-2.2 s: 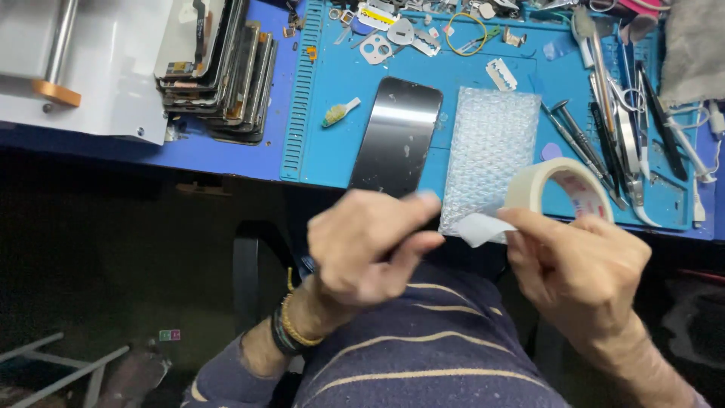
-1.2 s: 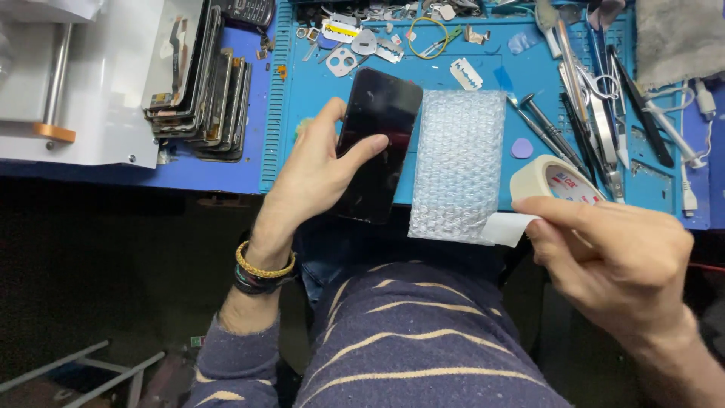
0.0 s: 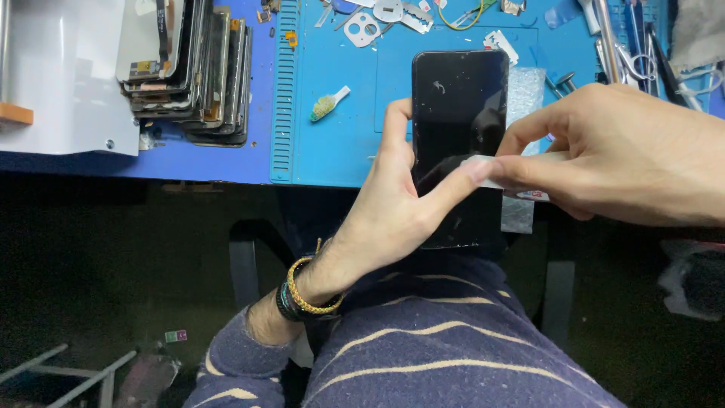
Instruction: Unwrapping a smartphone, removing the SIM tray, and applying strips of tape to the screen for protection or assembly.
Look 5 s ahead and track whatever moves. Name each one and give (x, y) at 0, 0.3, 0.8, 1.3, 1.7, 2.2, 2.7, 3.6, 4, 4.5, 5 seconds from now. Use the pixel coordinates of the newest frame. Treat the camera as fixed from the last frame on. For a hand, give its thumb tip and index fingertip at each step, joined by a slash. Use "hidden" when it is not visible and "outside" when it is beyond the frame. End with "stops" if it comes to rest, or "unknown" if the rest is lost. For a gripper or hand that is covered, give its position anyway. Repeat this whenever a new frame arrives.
blue Samsung smartphone: (459, 148) (462, 150) (461, 149) (452, 160) (453, 194) (470, 187) (481, 166) (449, 196) (444, 192) (441, 203) (455, 141)
roll of masking tape: (544, 181) (549, 182) (553, 174) (568, 176) (576, 214) (580, 225) (559, 194) (576, 187) (563, 180) (585, 188) (554, 164)
left hand: (489, 176)/(447, 99) (479, 165)/(448, 109) (478, 162)/(444, 113) (460, 176)/(429, 127) (450, 204)/(442, 137) (438, 213)/(460, 151) (493, 228)/(492, 116) (464, 255)/(488, 145) (486, 222)/(489, 148) (466, 232)/(472, 117) (452, 165)/(439, 106)
right hand: (497, 172)/(513, 186) (493, 174)/(517, 190) (503, 176)/(522, 185) (519, 197)/(534, 186) (524, 243)/(519, 227) (527, 249)/(511, 241) (515, 253)/(495, 230) (517, 219)/(522, 200) (511, 209)/(527, 188) (531, 219)/(508, 210) (488, 180)/(504, 176)

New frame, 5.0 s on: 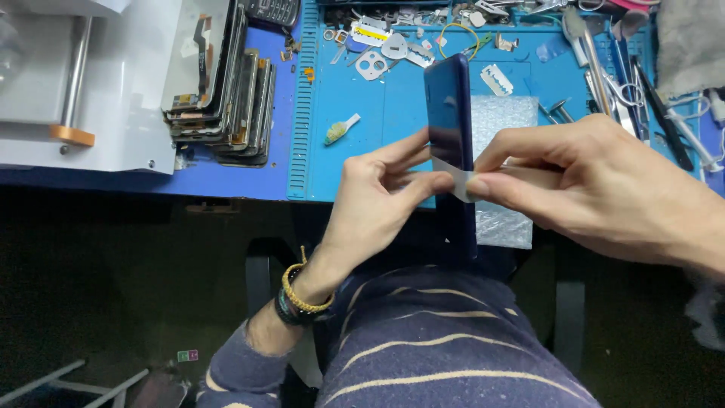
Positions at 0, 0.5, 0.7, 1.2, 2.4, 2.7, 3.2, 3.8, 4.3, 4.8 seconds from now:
blue Samsung smartphone: (452, 161) (453, 154) (437, 160) (429, 176) (383, 142) (385, 151) (386, 93) (400, 109) (455, 73) (413, 76)
roll of masking tape: (532, 178) (526, 208) (545, 205) (548, 161) (501, 137) (511, 143) (554, 108) (505, 124) (549, 98) (521, 113)
left hand: (445, 179)/(435, 129) (464, 226)/(471, 130) (455, 228)/(466, 159) (438, 227)/(461, 176) (443, 171)/(437, 153) (444, 160)/(438, 149) (419, 83)/(417, 79) (441, 102)/(438, 98) (440, 121)/(371, 14) (455, 126)/(454, 70)
right hand: (475, 191)/(491, 189) (489, 232)/(466, 205) (507, 233)/(485, 206) (498, 187)/(514, 179) (461, 177)/(466, 151) (475, 139)/(471, 146) (471, 127)/(521, 85) (455, 124)/(458, 86) (493, 106)/(530, 38) (442, 189)/(457, 88)

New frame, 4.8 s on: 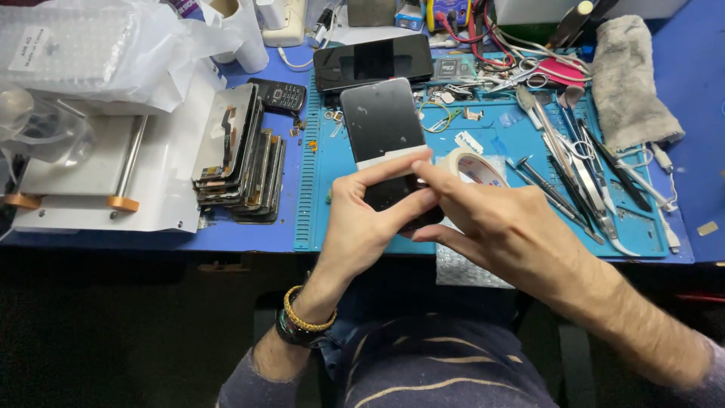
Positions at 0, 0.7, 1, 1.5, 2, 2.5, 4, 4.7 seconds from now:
blue Samsung smartphone: (391, 153) (394, 161) (393, 157) (415, 165) (421, 168) (421, 164) (415, 160) (414, 165)
roll of masking tape: (476, 176) (528, 174) (525, 187) (511, 235) (517, 232) (518, 228) (529, 212) (509, 212)
left hand: (428, 188)/(422, 147) (428, 195)/(432, 194) (408, 174)/(352, 107) (423, 185)/(372, 129) (453, 226)/(394, 140) (447, 218)/(388, 138) (431, 224)/(414, 163) (427, 228)/(423, 179)
right hand: (424, 240)/(423, 161) (462, 205)/(473, 180) (501, 176)/(499, 181) (450, 226)/(483, 240) (450, 228)/(485, 241) (457, 234)/(487, 246) (467, 231)/(489, 244) (456, 225)/(477, 240)

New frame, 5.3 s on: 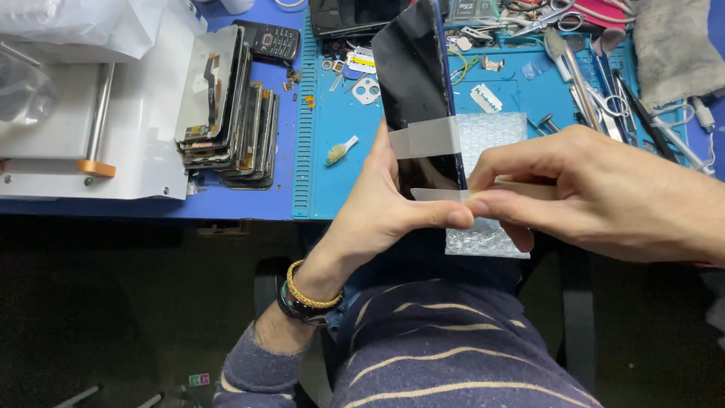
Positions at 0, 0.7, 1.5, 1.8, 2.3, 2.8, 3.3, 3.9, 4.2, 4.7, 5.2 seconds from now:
blue Samsung smartphone: (421, 119) (451, 115) (453, 126) (455, 118) (459, 117) (449, 117) (435, 118) (394, 130) (398, 134) (402, 135) (432, 106)
roll of masking tape: (527, 193) (538, 176) (541, 196) (543, 183) (524, 196) (522, 203) (517, 189) (571, 155) (551, 155) (535, 167) (527, 168)
left hand: (470, 218)/(433, 107) (453, 195)/(432, 129) (470, 205)/(441, 119) (466, 195)/(453, 122) (467, 223)/(468, 110) (462, 222)/(468, 99) (466, 223)/(462, 105) (442, 234)/(449, 120) (446, 213)/(448, 122) (441, 204)/(454, 150) (435, 192)/(402, 102)
right hand: (474, 209)/(480, 215) (499, 192)/(493, 194) (495, 209)/(509, 217) (493, 192)/(505, 207) (485, 212)/(482, 201) (491, 219)/(479, 216) (487, 226)/(478, 214) (520, 194)/(529, 189) (500, 184)/(512, 175) (473, 185)/(475, 175) (467, 178)/(477, 186)

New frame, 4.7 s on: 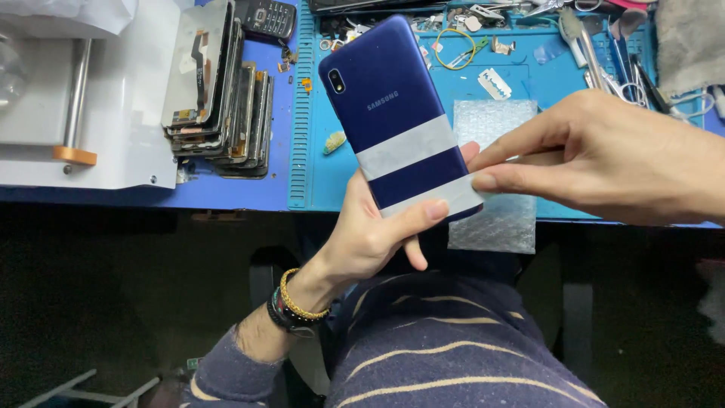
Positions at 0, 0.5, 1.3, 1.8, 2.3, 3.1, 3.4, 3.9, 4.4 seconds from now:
blue Samsung smartphone: (400, 125) (431, 93) (421, 97) (397, 109) (395, 103) (375, 88) (362, 68) (311, 65) (338, 22)
roll of masking tape: (538, 161) (532, 163) (505, 173) (545, 142) (535, 138) (512, 154) (504, 152) (486, 120) (536, 72)
left hand: (440, 200)/(454, 142) (434, 186)/(399, 88) (443, 205)/(440, 97) (429, 212)/(450, 129) (430, 181)/(452, 140) (441, 172)/(437, 147) (440, 154)/(435, 133) (434, 151)/(413, 141) (427, 67)/(418, 65)
right hand: (473, 179)/(474, 167) (468, 172)/(477, 180) (474, 197)/(465, 164) (500, 171)/(511, 164) (488, 165)/(499, 155) (460, 167)/(461, 163) (454, 160)/(450, 164) (466, 93)/(457, 103) (449, 98)/(516, 22)

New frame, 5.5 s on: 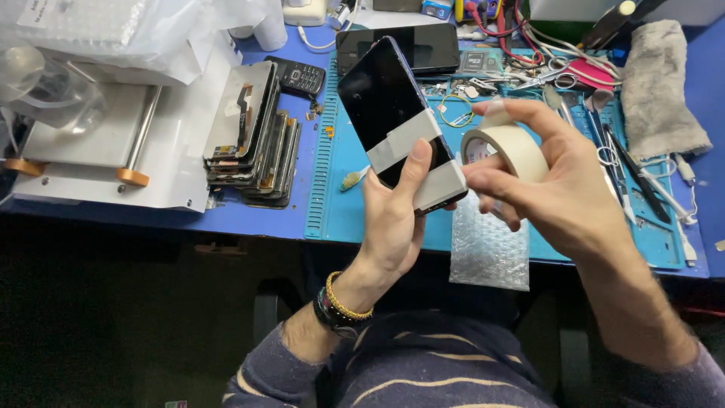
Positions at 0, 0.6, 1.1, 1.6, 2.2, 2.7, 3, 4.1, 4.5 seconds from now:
blue Samsung smartphone: (400, 127) (417, 191) (428, 211) (419, 211) (423, 241) (443, 233) (448, 235) (455, 236) (455, 237)
roll of masking tape: (504, 161) (520, 191) (502, 188) (531, 184) (542, 181) (529, 197) (528, 199) (525, 204) (524, 205)
left hand: (419, 147)/(435, 146) (390, 130)/(389, 93) (459, 191)/(463, 167) (450, 190)/(454, 186) (437, 191)/(442, 140) (471, 200)/(454, 169) (475, 202)/(449, 167) (469, 182)/(448, 182) (468, 181)/(448, 184)
right hand: (473, 175)/(480, 109) (481, 231)/(498, 140) (457, 228)/(461, 155) (479, 204)/(482, 151) (539, 143)/(528, 166) (482, 173)/(501, 195) (479, 186)/(499, 208) (475, 192)/(493, 213) (474, 192)/(494, 215)

